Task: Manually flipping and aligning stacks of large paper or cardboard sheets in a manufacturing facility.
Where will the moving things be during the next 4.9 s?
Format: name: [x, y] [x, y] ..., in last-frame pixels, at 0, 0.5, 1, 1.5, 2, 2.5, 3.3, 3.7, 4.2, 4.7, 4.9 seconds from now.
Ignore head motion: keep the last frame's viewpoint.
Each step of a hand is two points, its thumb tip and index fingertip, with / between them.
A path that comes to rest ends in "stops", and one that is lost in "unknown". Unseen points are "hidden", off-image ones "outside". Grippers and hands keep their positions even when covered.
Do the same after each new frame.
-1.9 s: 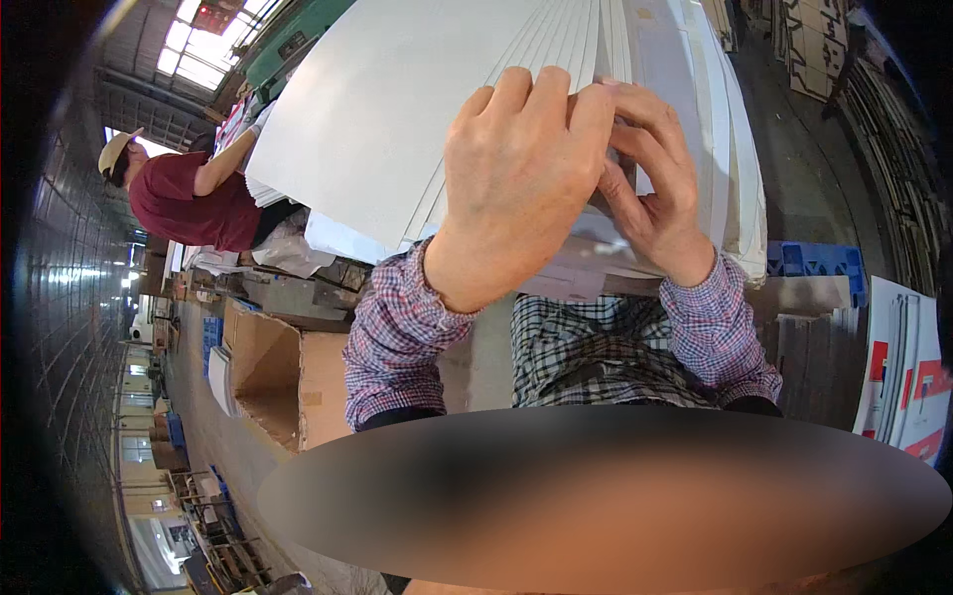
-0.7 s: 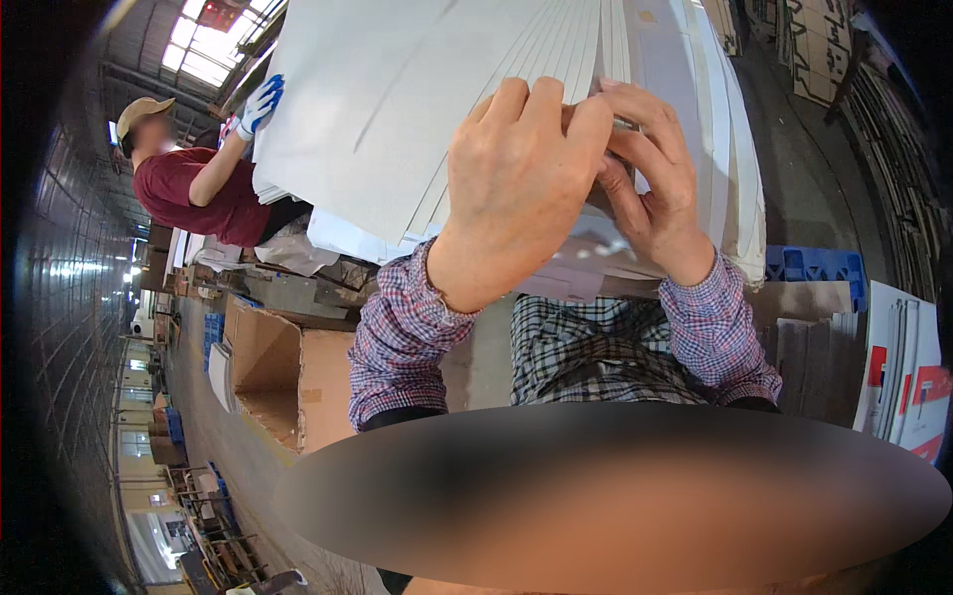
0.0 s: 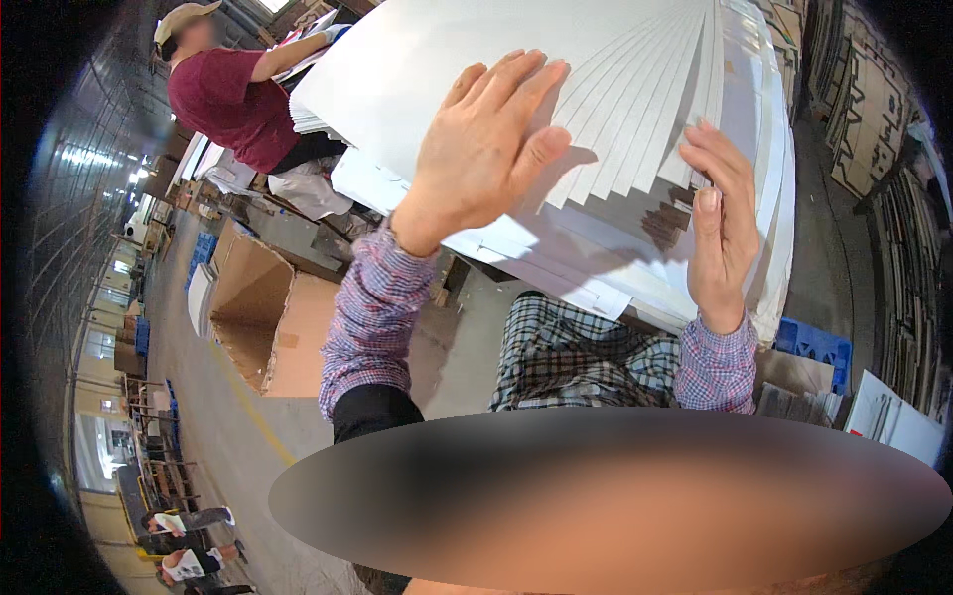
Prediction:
stack of large white cardboard sheets: [536, 52] [527, 71] stops
left hand: [565, 133]/[560, 70] [513, 170]/[510, 122] [555, 318]/[556, 303] [558, 262]/[562, 234] [561, 264]/[569, 238] [557, 267]/[565, 238] [551, 264]/[559, 236] [544, 264]/[552, 236] [544, 272]/[552, 244] [550, 272]/[557, 248] [592, 311]/[605, 294]
right hand: [705, 185]/[684, 149] [660, 224]/[649, 179] [718, 228]/[718, 206] [706, 248]/[710, 211] [708, 252]/[713, 215] [705, 252]/[708, 218] [694, 245]/[697, 211] [686, 247]/[689, 213] [685, 252]/[688, 219] [704, 252]/[707, 223] [755, 265]/[757, 239]

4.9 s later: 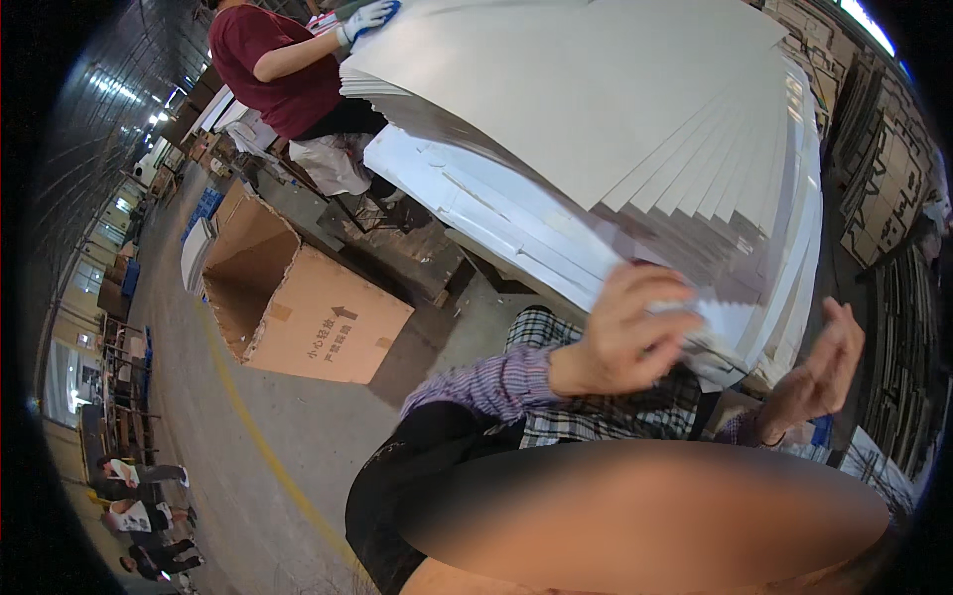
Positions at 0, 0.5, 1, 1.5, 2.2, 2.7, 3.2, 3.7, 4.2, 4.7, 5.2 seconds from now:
left hand: [674, 334]/[694, 320] [800, 428]/[826, 416] [834, 434]/[851, 423] [826, 441]/[844, 432] [843, 429]/[861, 416] [841, 433]/[856, 419] [839, 432]/[859, 421] [832, 431]/[847, 425] [826, 435]/[842, 429] [830, 423]/[839, 419] [847, 386]/[855, 383]
right hand: [820, 315]/[823, 292] [886, 295]/[884, 282] [907, 319]/[903, 309] [901, 315]/[897, 308] [899, 319]/[894, 312] [896, 321]/[890, 315] [889, 315]/[884, 312] [886, 311]/[877, 313] [889, 311]/[879, 311] [877, 306]/[869, 314] [858, 324]/[859, 322]

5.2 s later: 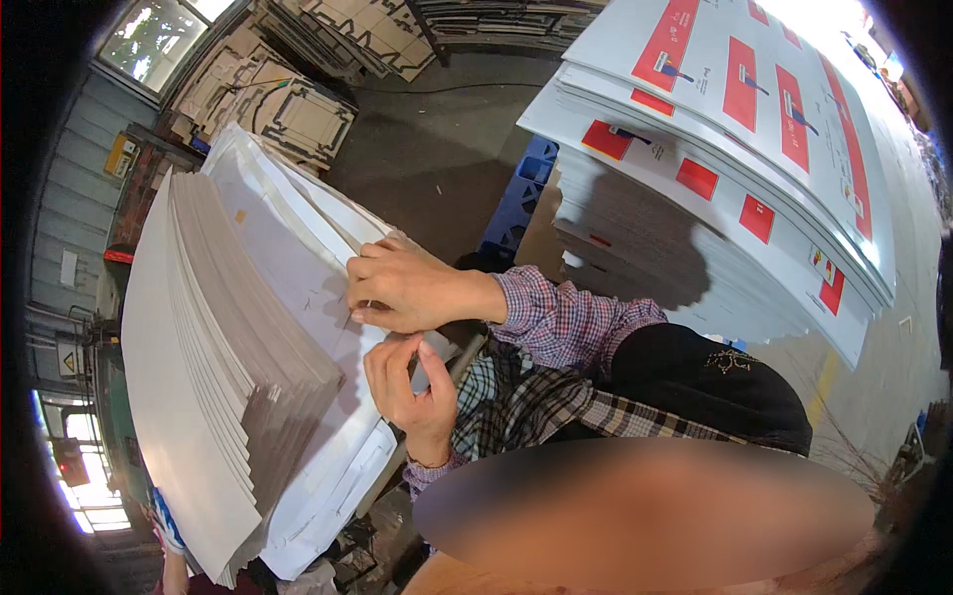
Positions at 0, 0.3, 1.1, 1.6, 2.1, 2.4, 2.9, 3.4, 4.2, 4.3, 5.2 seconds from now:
stack of large white cardboard sheets: [194, 372] [194, 372] [194, 372] [194, 372] [194, 372] [194, 372] [194, 372] [194, 372] [223, 440] stops
left hand: [425, 347]/[418, 340] [452, 337]/[447, 330] [453, 362]/[449, 351] [448, 357]/[443, 345] [442, 344]/[437, 329] [440, 341]/[432, 327] [425, 382]/[416, 374] [415, 529]/[403, 531] [266, 573]/[259, 575] [266, 573]/[259, 574] [257, 545]/[248, 546]
right hand: [359, 320]/[362, 310] [368, 318]/[366, 302] [355, 345]/[347, 326] [355, 336]/[348, 319] [354, 322]/[347, 305] [347, 323]/[342, 306] [331, 373]/[320, 355] [349, 455]/[334, 438] [353, 465]/[340, 445] [352, 463]/[341, 444] [356, 443]/[340, 429]

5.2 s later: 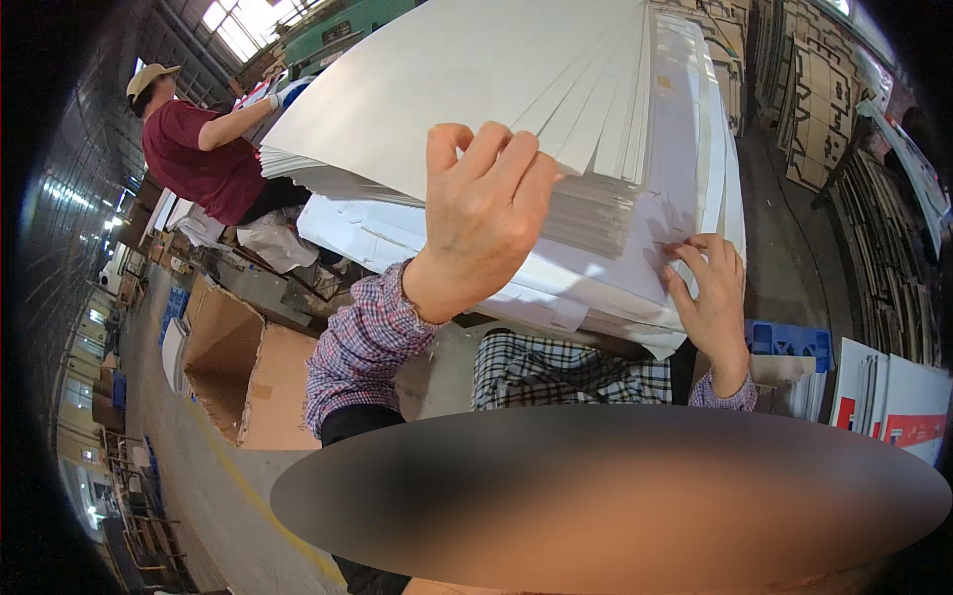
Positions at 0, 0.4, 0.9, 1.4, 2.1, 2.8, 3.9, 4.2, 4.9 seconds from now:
left hand: [539, 176]/[549, 164] [543, 195]/[557, 170] [551, 162]/[566, 149] [638, 178]/[652, 154] [622, 170]/[636, 161] [595, 151]/[613, 128] [590, 151]/[584, 136] [573, 158]/[592, 132] [534, 162]/[540, 141]
right hand: [673, 274]/[680, 252] [669, 270]/[676, 249] [671, 268]/[680, 247] [689, 271]/[691, 246] [669, 265]/[676, 242] [674, 245]/[675, 220] [630, 129]/[630, 108] [609, 170]/[618, 126] [593, 189]/[596, 142]

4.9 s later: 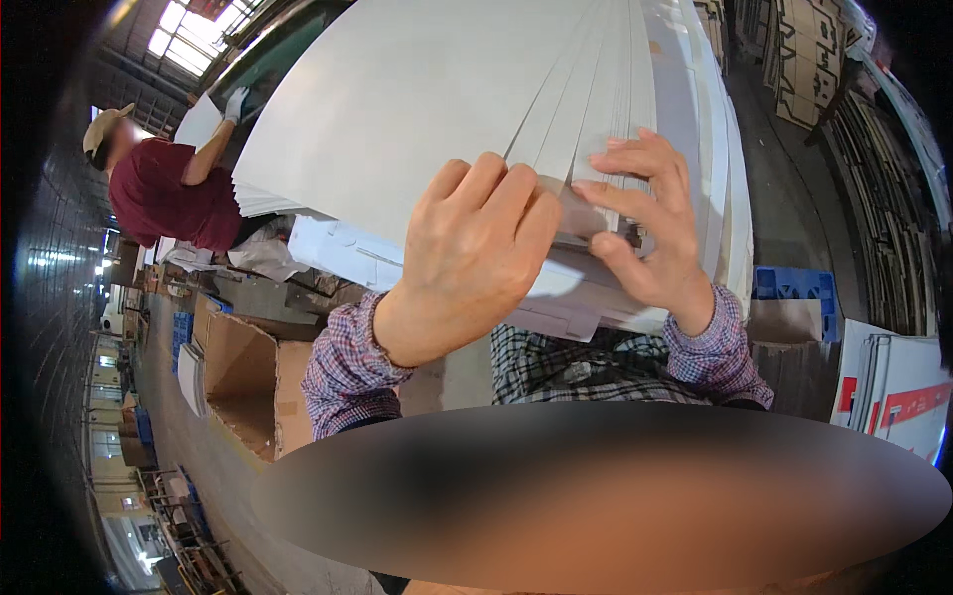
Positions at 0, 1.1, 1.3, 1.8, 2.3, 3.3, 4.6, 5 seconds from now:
stack of large white cardboard sheets: [447, 104] [453, 104] [450, 113] [448, 120] [449, 115] [449, 118] [455, 123] [456, 124]
left hand: [530, 221]/[534, 206] [578, 196]/[577, 179] [552, 212]/[548, 196] [541, 214]/[548, 188] [567, 212]/[565, 199] [551, 209]/[551, 195] [550, 204]/[565, 191] [556, 214]/[565, 189]
right hand: [585, 237]/[585, 192] [576, 224]/[588, 172] [570, 226]/[580, 175] [588, 218]/[596, 165] [575, 229]/[586, 173] [579, 221]/[584, 171] [600, 212]/[593, 178] [605, 213]/[610, 155]

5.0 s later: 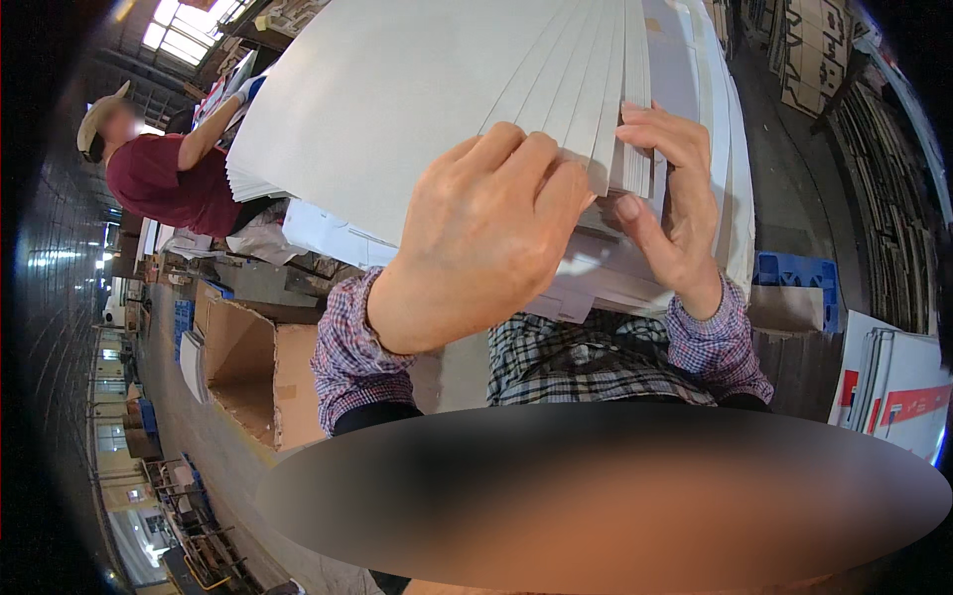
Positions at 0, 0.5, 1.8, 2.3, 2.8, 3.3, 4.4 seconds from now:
stack of large white cardboard sheets: [439, 97] [438, 91] [440, 96] [440, 99] [440, 101] [433, 126] [413, 136]
left hand: [557, 199]/[567, 171] [560, 163]/[571, 149] [580, 192]/[622, 145] [586, 177]/[588, 166] [582, 197]/[586, 184] [526, 219]/[510, 198] [555, 340]/[552, 328]
right hand: [614, 197]/[621, 131] [584, 212]/[595, 159] [621, 186]/[619, 150] [611, 190]/[614, 157] [618, 185]/[618, 156] [636, 191]/[626, 168] [707, 201]/[692, 181]

